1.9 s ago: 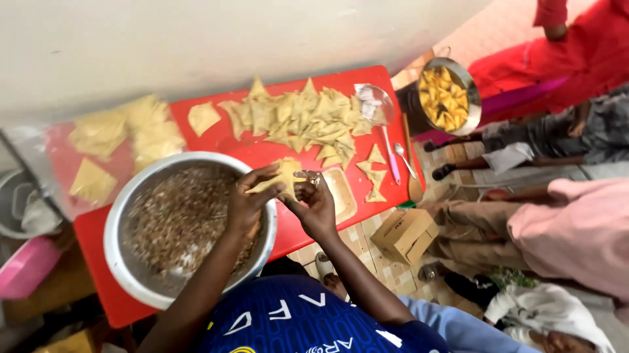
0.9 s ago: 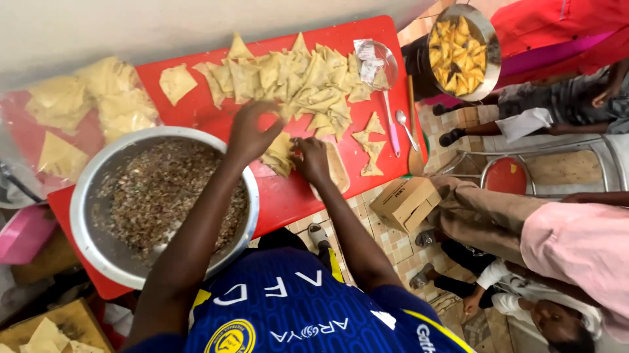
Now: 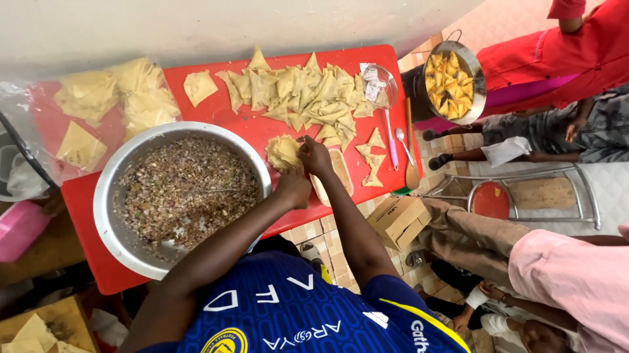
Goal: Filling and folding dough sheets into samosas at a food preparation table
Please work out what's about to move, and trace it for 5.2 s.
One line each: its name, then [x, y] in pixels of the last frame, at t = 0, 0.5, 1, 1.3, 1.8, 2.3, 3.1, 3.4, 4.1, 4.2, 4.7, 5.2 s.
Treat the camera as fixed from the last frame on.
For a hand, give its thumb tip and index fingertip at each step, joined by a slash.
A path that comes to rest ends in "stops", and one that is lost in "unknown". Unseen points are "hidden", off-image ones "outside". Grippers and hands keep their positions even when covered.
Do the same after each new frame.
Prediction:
pale dough samosa wrapper: [285, 150] [285, 149] [291, 146] [324, 129] [269, 164] [208, 176] [158, 208] [146, 208] [160, 220] [158, 216] [125, 236] [124, 242]
left hand: [305, 205]/[301, 187] [301, 190]/[301, 165] [298, 190]/[303, 164] [319, 185]/[312, 152] [263, 177]/[263, 152] [200, 187]/[185, 172] [199, 235]/[187, 193] [169, 238]/[150, 191] [192, 218]/[184, 192] [191, 206]/[180, 184] [173, 233]/[164, 193] [173, 247]/[157, 194]
right hand: [298, 154]/[300, 139] [301, 149]/[304, 139] [306, 138]/[306, 135] [329, 125]/[329, 117] [282, 158]/[290, 142] [227, 169]/[236, 152] [173, 165]/[168, 155] [219, 196]/[224, 185] [133, 217]/[134, 199] [114, 220]/[118, 207] [103, 216]/[111, 203] [105, 230]/[93, 218]

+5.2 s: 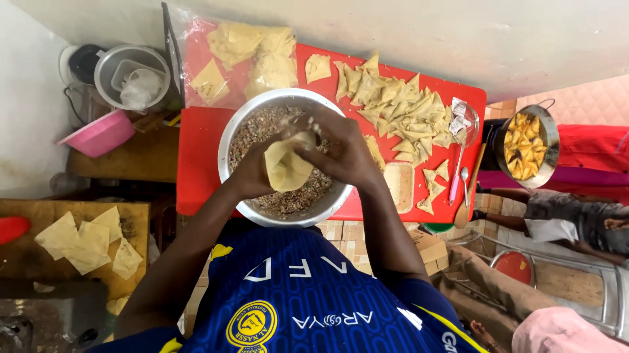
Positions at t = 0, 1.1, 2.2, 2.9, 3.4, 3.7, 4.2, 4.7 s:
pale dough samosa wrapper: [288, 163] [257, 150] [230, 147] [251, 146] [282, 150] [283, 155] [291, 146] [299, 157]
metal filling spoon: hidden hidden hidden [306, 154] [322, 132] [316, 153] [306, 188] hidden
left hand: [295, 186]/[299, 138] [259, 177]/[256, 120] [236, 169]/[224, 122] [265, 171]/[253, 120] [288, 178]/[280, 125] [293, 187]/[287, 129] [301, 174]/[298, 144] [311, 180]/[315, 159]
right hand: [295, 146]/[297, 133] [309, 156]/[316, 161] [293, 180]/[290, 176] [320, 167]/[319, 154] [326, 140]/[323, 140] [298, 184]/[299, 173] [323, 146]/[327, 143] [318, 185]/[315, 155]

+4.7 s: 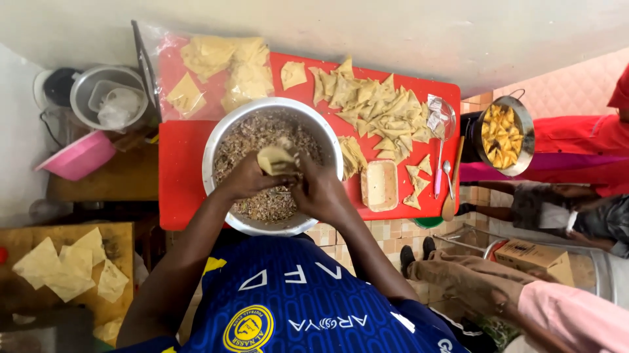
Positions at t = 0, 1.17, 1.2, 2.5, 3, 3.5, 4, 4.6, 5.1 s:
pale dough samosa wrapper: [276, 162] [325, 162] [324, 160] [370, 163] [359, 151] [391, 145] [398, 120] hidden hidden
pale dough samosa wrapper: hidden hidden hidden hidden hidden hidden [356, 150] [347, 148] [363, 139]
left hand: [291, 183]/[293, 163] [325, 160]/[329, 152] [323, 159]/[326, 152] [366, 175]/[372, 150] [361, 149]/[358, 133] [393, 150]/[392, 138] [395, 129]/[400, 115] [350, 192]/[352, 180] [342, 193]/[344, 174]
right hand: [297, 188]/[291, 159] [372, 175]/[380, 169] [377, 178]/[385, 171] [377, 184]/[397, 157] [355, 173]/[379, 160] [403, 196]/[417, 183] [368, 169]/[374, 160] [353, 157]/[353, 145] [379, 136]/[380, 130]

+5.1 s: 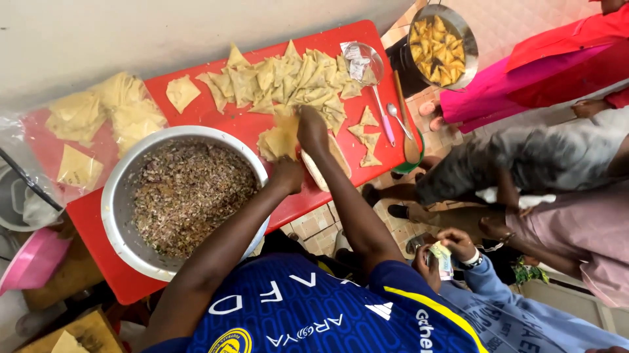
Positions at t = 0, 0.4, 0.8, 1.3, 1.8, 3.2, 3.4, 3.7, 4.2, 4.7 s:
pale dough samosa wrapper: [285, 126] [275, 152] [250, 168] [192, 205] [157, 223] [157, 214] [147, 224] [135, 226] [145, 212] [155, 220]
metal filling spoon: hidden hidden [244, 209] [244, 209] [244, 209] [180, 181] [208, 219] [225, 242] [188, 193] hidden
left hand: [298, 184]/[293, 165] [258, 154]/[262, 125] [250, 180]/[236, 156] [198, 210]/[187, 182] [183, 241]/[149, 197] [179, 238]/[154, 191] [172, 242]/[141, 198] [166, 243]/[130, 203] [170, 228]/[139, 188] [182, 236]/[146, 175]
right hand: [301, 115]/[299, 108] [308, 128]/[305, 116] [247, 178]/[250, 153] [207, 184]/[194, 174] [178, 171]/[188, 169] [196, 199]/[191, 198] [216, 198]/[217, 199] [231, 236]/[233, 229] [197, 204]/[192, 199] [169, 216]/[176, 186]

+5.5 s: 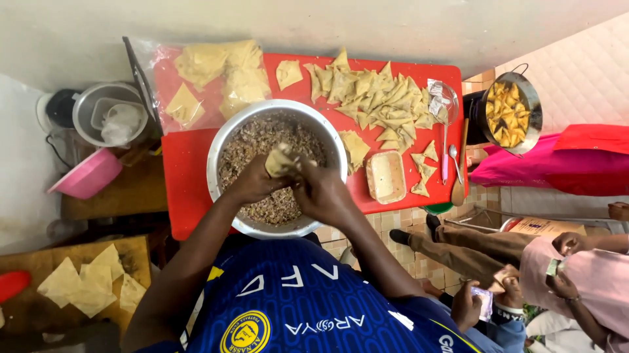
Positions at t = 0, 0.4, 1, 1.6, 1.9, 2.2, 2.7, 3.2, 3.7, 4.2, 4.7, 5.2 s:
pale dough samosa wrapper: [281, 163] [293, 170] [318, 162] [343, 143] [336, 152] [334, 165] [332, 155] [345, 156] [383, 153] hidden hidden hidden
pale dough samosa wrapper: hidden hidden hidden hidden hidden hidden hidden hidden hidden [367, 151] [348, 143] [383, 118]
left hand: [295, 182]/[300, 165] [298, 180]/[305, 169] [323, 157]/[321, 155] [341, 152]/[339, 137] [342, 157]/[341, 141] [335, 173]/[335, 162] [333, 158]/[330, 150] [339, 146]/[336, 135] [396, 157]/[390, 150] [388, 137]/[391, 127] [361, 129]/[362, 120] [353, 180]/[354, 167]
right hand: [302, 183]/[295, 164] [300, 168]/[303, 159] [342, 165]/[352, 157] [369, 199]/[376, 189] [364, 196]/[374, 192] [399, 170]/[410, 169] [320, 175]/[339, 147] [345, 164]/[363, 151] [416, 166]/[423, 161] [381, 172]/[385, 167] [355, 146]/[355, 137] [392, 119]/[396, 117]

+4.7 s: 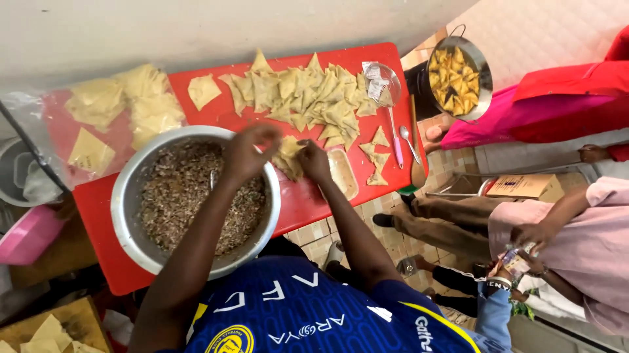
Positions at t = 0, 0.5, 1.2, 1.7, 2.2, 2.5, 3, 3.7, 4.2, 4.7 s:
pale dough samosa wrapper: [289, 152] [309, 124] [283, 161] [237, 174] [212, 197] [206, 203] [195, 186] [119, 216] [142, 208] [138, 212]
metal filling spoon: [212, 180] [212, 180] [212, 180] hidden hidden hidden hidden hidden [225, 207] hidden
left hand: [281, 144]/[281, 133] [306, 187]/[306, 172] [265, 176]/[256, 155] [235, 178]/[223, 164] [228, 198]/[220, 177] [239, 216]/[230, 172] [214, 209]/[199, 170] [158, 228]/[125, 191] [173, 223]/[147, 183] [167, 224]/[141, 185]
right hand: [299, 153]/[297, 143] [321, 121]/[325, 118] [289, 166]/[295, 147] [255, 166]/[259, 154] [229, 173]/[225, 159] [216, 176]/[219, 166] [200, 150]/[203, 144] [231, 205]/[228, 203] [237, 211]/[246, 213] [237, 225]/[243, 227]

